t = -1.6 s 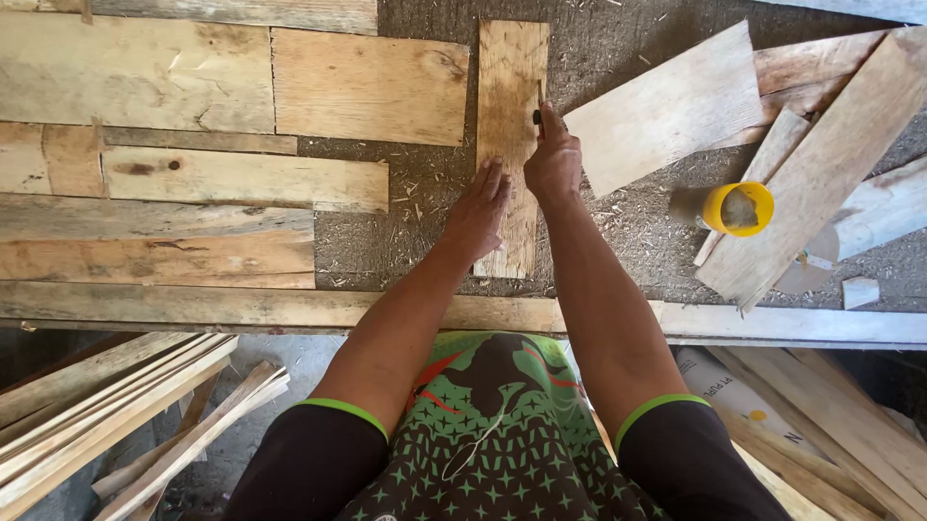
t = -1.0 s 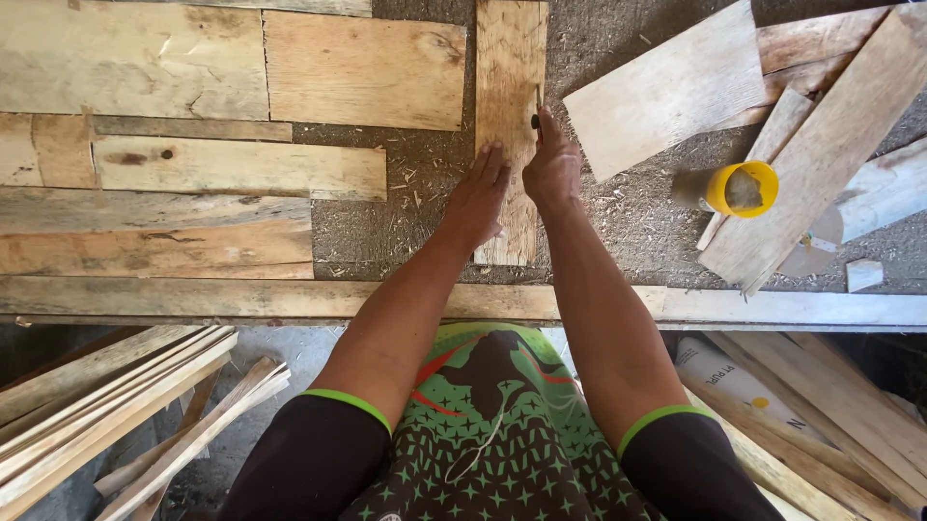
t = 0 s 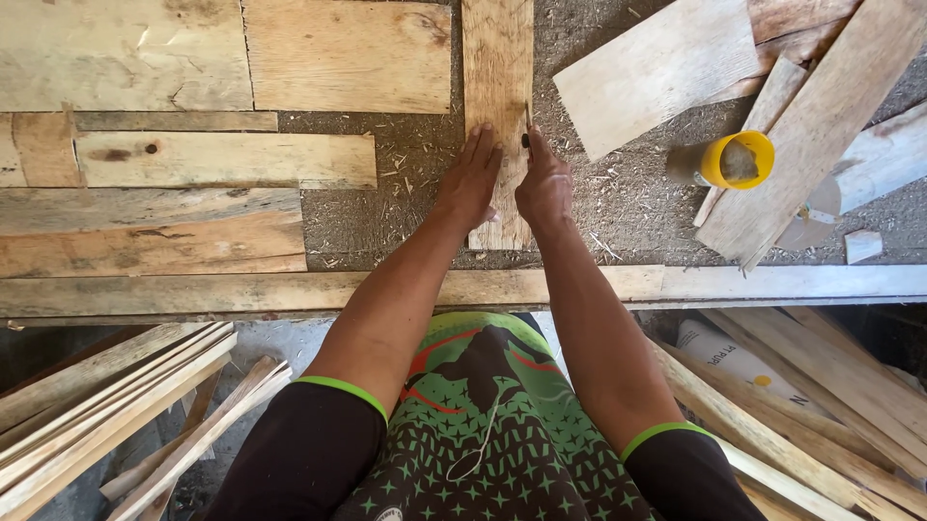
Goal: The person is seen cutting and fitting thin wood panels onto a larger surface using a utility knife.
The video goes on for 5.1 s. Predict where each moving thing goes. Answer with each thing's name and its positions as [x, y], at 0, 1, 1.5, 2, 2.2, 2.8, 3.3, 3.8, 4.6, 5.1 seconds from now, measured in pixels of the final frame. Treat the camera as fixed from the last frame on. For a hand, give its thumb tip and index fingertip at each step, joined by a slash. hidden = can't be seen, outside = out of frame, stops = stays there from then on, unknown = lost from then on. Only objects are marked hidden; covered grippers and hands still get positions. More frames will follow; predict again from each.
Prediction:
red utility knife: [529, 140] [529, 190] [530, 211] [533, 241] [533, 250] [543, 271] [532, 69] outside outside [528, 76]
left hand: [492, 221]/[498, 143] [462, 188]/[499, 138] [493, 219]/[499, 135] [491, 212]/[500, 132] [493, 211]/[500, 131] [490, 213]/[499, 132] [488, 154]/[489, 121] [475, 162]/[489, 114] [464, 159]/[490, 115] [481, 165]/[491, 120]
right hand: [542, 163]/[532, 132] [539, 211]/[533, 177] [537, 230]/[532, 201] [541, 266]/[537, 234] [543, 280]/[538, 243] [552, 288]/[545, 262] [532, 93]/[532, 51] [541, 40]/outside [547, 36]/outside [541, 101]/[531, 64]

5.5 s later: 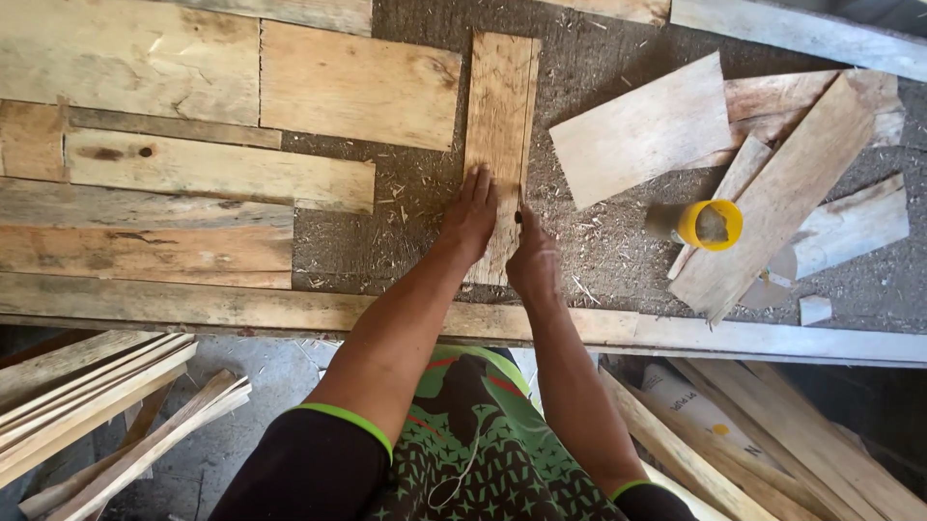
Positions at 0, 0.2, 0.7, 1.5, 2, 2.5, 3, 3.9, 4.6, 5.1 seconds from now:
light wood veneer panel: [497, 156] [497, 156] [493, 154] [488, 153] [508, 160] [394, 155] [394, 161] [401, 172] stops
red utility knife: [521, 217] [522, 271] [547, 262] [591, 251] [600, 267] [591, 261] [573, 253] [541, 212] [532, 189] [530, 189]
thin wood strip: hidden hidden [525, 162] [594, 171] [597, 186] [603, 185] [606, 197] stops
left hand: [462, 224]/[493, 177] [472, 209]/[497, 172] [483, 227]/[496, 169] [466, 202]/[451, 188] [493, 206]/[487, 195] [445, 194]/[441, 194] [444, 198]/[439, 198] [497, 197]/[494, 201] [495, 193]/[525, 168] [491, 190]/[527, 164]
right hand: [532, 239]/[524, 206] [531, 293]/[527, 261] [536, 277]/[546, 260] [587, 269]/[595, 262] [592, 280]/[609, 267] [585, 275]/[595, 264] [567, 265]/[579, 248] [544, 223]/[549, 196] [535, 209]/[538, 181] [535, 220]/[541, 180]

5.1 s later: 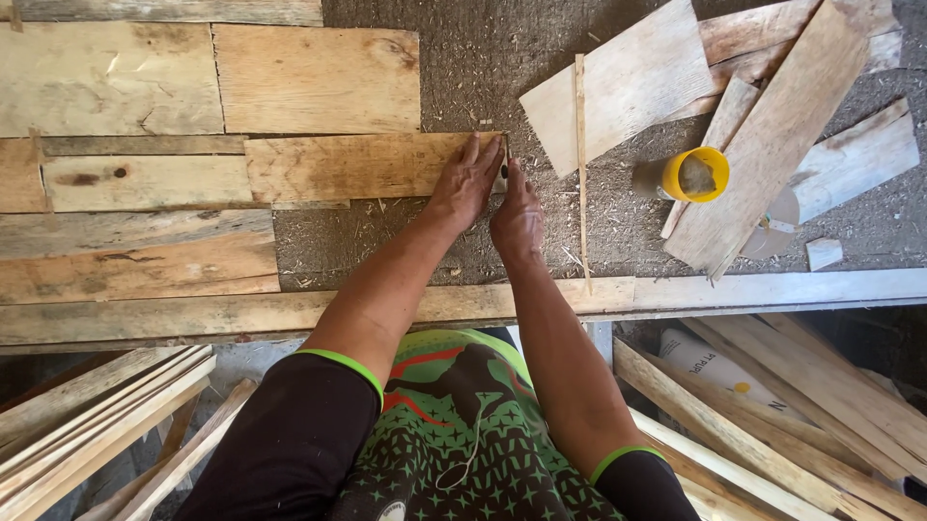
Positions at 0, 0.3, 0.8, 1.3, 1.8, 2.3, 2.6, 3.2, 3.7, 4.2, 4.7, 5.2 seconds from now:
light wood veneer panel: [375, 168] [374, 166] [376, 163] [373, 168] [374, 165] [373, 163] [376, 168] [385, 164] [383, 168] [392, 170] [402, 130] [460, 3]
red utility knife: [507, 169] [508, 175] [509, 197] [515, 193] [508, 166] [507, 166] [511, 187] [571, 212] [580, 196] [574, 234] stops
left hand: [469, 175]/[503, 144] [465, 176]/[503, 143] [476, 176]/[505, 149] [465, 182]/[498, 150] [469, 177]/[500, 145] [472, 175]/[499, 142] [466, 177]/[502, 146] [476, 184]/[496, 141] [270, 192]/[252, 173] [273, 190]/[235, 170] [248, 149]/[226, 145] [300, 19]/outside
right hand: [515, 200]/[517, 159] [517, 204]/[518, 165] [518, 222]/[515, 191] [523, 208]/[524, 184] [515, 184]/[512, 157] [516, 193]/[509, 157] [522, 204]/[512, 182] [561, 252]/[568, 203] [537, 223]/[547, 189] [515, 192]/[520, 171] [527, 150]/[548, 126] [574, 36]/[604, 12]

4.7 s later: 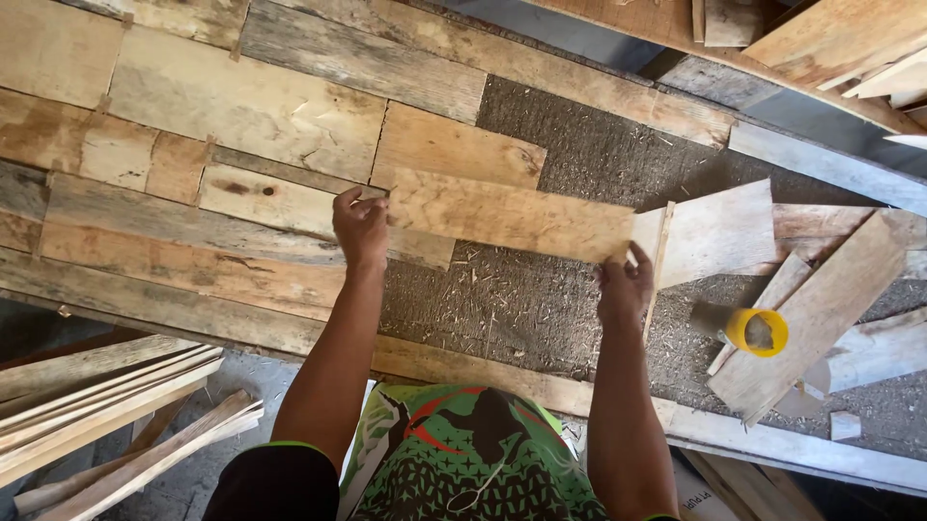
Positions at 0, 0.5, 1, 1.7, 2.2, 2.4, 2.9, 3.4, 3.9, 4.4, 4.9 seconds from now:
light wood veneer panel: [511, 216] [583, 129] [584, 120] [582, 116] [579, 120] [577, 119] [576, 118] [578, 119] [575, 114] [576, 116] [585, 115]
left hand: [381, 199]/[361, 190] [454, 110]/[443, 90] [460, 107]/[454, 87] [472, 113]/[469, 83] [473, 120]/[468, 85] [471, 118]/[468, 83] [472, 117]/[468, 80] [467, 110]/[464, 78] [461, 96]/[471, 80] [457, 104]/[469, 86] [457, 102]/[472, 94]
right hand: [609, 259]/[630, 243] [666, 178]/[694, 167] [663, 164]/[689, 153] [658, 165]/[684, 153] [662, 167]/[676, 159] [661, 173]/[672, 166] [654, 173]/[668, 169] [657, 173]/[669, 167] [652, 169]/[675, 160] [663, 174]/[672, 164] [665, 240]/[677, 230]

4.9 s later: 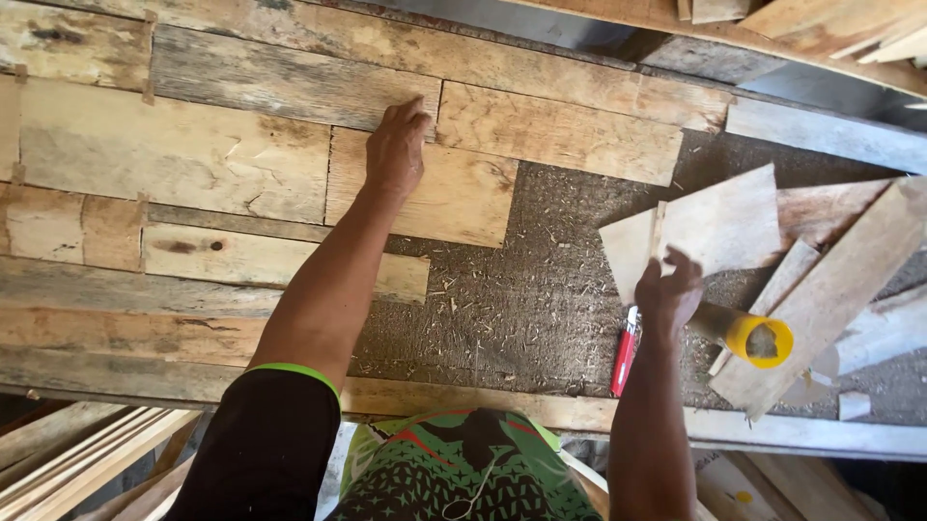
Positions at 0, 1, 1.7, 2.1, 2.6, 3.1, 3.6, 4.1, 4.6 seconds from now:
light wood veneer panel: [559, 133] [558, 121] [563, 121] [569, 124] [572, 122] [583, 109] [446, 229] [415, 176] [438, 161]
red utility knife: [626, 355] [626, 355] [626, 355] [626, 355] [626, 355] [626, 355] [626, 355] [626, 355] [666, 349]
left hand: [410, 132]/[426, 120] [402, 366]/[402, 354] [402, 408]/[391, 390] [403, 404]/[389, 385] [407, 402]/[392, 384] [407, 405]/[390, 385] [418, 268]/[414, 251] [400, 167]/[387, 145] [424, 152]/[404, 119]
right hand: [656, 264]/[669, 251] [590, 189]/[598, 158] [574, 165]/[578, 85] [582, 169]/[584, 79] [588, 162]/[587, 98] [601, 122]/[597, 115] [497, 259]/[489, 254] [627, 340]/[643, 329] [641, 366]/[676, 356]

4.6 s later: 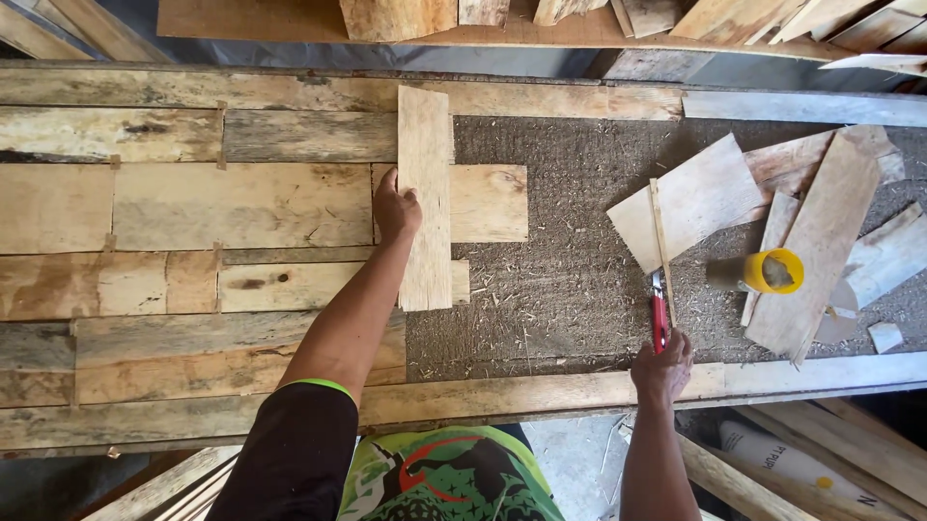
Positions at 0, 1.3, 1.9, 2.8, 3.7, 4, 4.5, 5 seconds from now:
red utility knife: [659, 317] [658, 311] [659, 309] [650, 297] [442, 179] [432, 168] [430, 162] [415, 97]
left hand: [411, 190]/[392, 168] [418, 192]/[398, 171] [417, 193]/[392, 177] [439, 173]/[449, 142] [447, 185]/[451, 152] [447, 187]/[453, 154] [448, 184]/[452, 154] [445, 182]/[447, 150]
right hand: [647, 347]/[675, 330] [656, 348]/[675, 328] [662, 350]/[672, 323] [657, 338]/[670, 327] [470, 233]/[476, 229] [468, 233]/[475, 226] [468, 228]/[477, 222] [465, 181]/[465, 149]

